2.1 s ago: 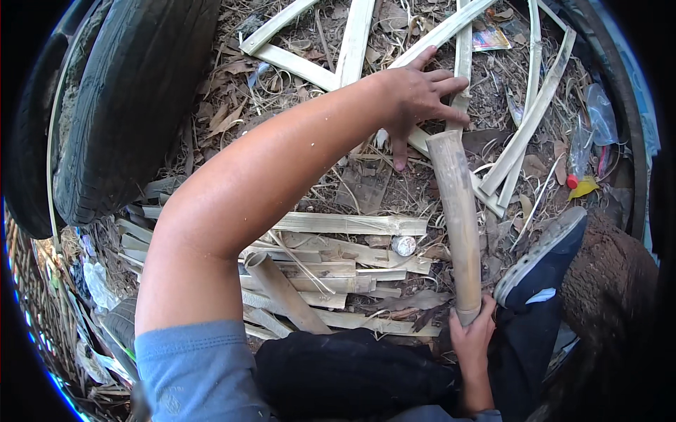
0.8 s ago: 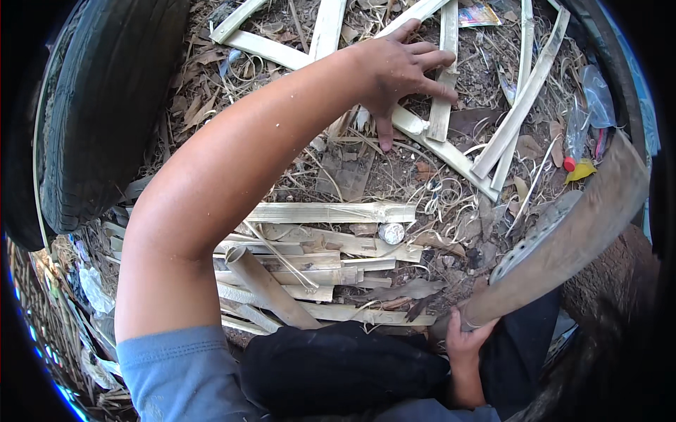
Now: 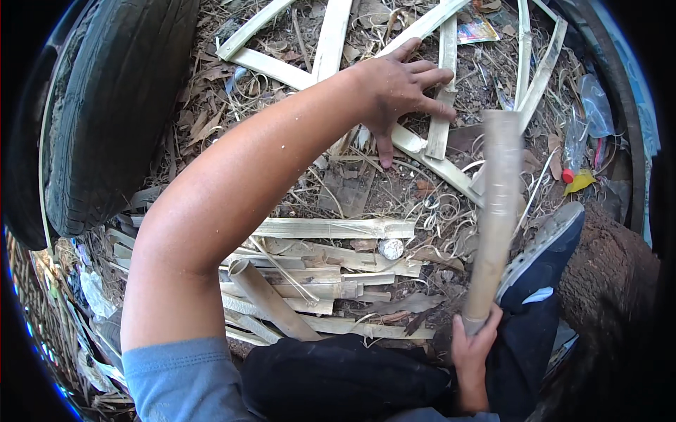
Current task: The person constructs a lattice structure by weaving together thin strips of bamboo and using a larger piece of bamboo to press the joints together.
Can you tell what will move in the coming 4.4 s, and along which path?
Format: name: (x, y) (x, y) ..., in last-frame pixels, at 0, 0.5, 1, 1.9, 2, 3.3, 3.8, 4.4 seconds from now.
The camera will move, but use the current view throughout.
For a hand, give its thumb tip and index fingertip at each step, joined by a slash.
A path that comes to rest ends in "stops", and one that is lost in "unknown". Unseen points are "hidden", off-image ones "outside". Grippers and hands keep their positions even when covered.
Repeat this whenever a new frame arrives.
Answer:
thick bamboo pole: (496, 222) (533, 236) (449, 224) (486, 242) (486, 246) (472, 322) stops
left hand: (376, 153)/(454, 115) (372, 151)/(451, 114) (373, 153)/(451, 117) (367, 156)/(446, 113) (363, 157)/(444, 109) (375, 300)/(379, 276) stops
right hand: (451, 318)/(480, 299) (453, 319)/(484, 300) (452, 323)/(480, 304) (447, 340)/(478, 321) (446, 347)/(481, 327) (440, 351)/(470, 333) (448, 346)/(471, 332) (451, 342)/(473, 325)

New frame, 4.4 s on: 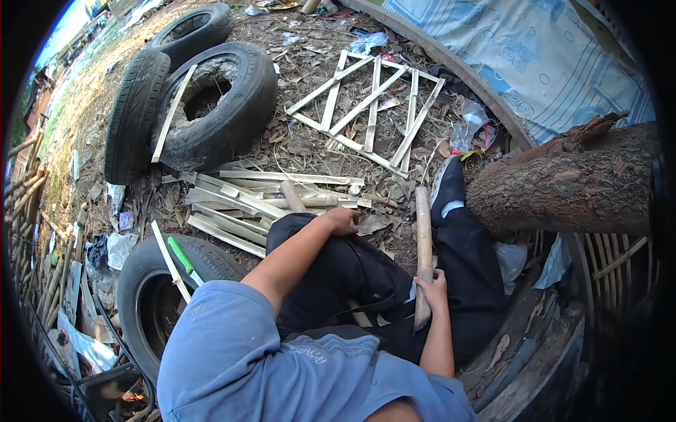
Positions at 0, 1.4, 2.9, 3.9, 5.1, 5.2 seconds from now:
left hand: (356, 233)/(356, 223) outside (361, 193)/(356, 179) (312, 105)/(315, 104) (298, 104)/(296, 96) (291, 103)/(287, 93)
right hand: (417, 278)/(433, 270) (405, 274)/(424, 265) (418, 288)/(426, 284) (426, 299)/(438, 295) (418, 293)/(426, 289) (417, 290)/(425, 285)

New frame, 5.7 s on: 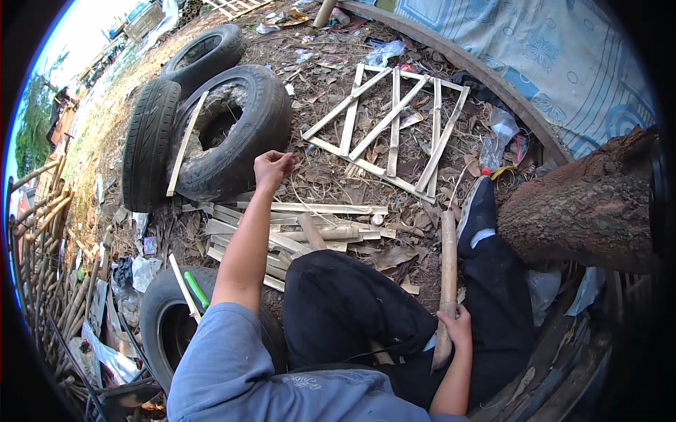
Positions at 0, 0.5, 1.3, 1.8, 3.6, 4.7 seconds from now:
left hand: (292, 153)/(290, 158) (337, 203)/(335, 201) (367, 231)/(370, 223) (367, 231)/(369, 221) (371, 233)/(371, 227) (420, 250)/(416, 246)
right hand: (439, 313)/(448, 308) (439, 305)/(448, 301) (387, 417)/(373, 392) outside outside (414, 268)/(422, 254)

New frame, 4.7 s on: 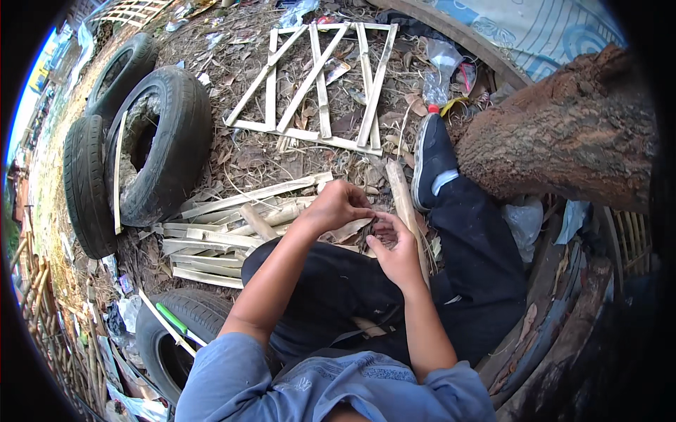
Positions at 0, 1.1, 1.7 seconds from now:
thin flat bamboo strip: (377, 87) (369, 84) (361, 85)
left hand: (370, 216)/(364, 212) (349, 190)/(338, 196) (350, 189)/(339, 195)
right hand: (367, 239)/(373, 220) (350, 147)/(363, 133) (356, 155)/(364, 141)

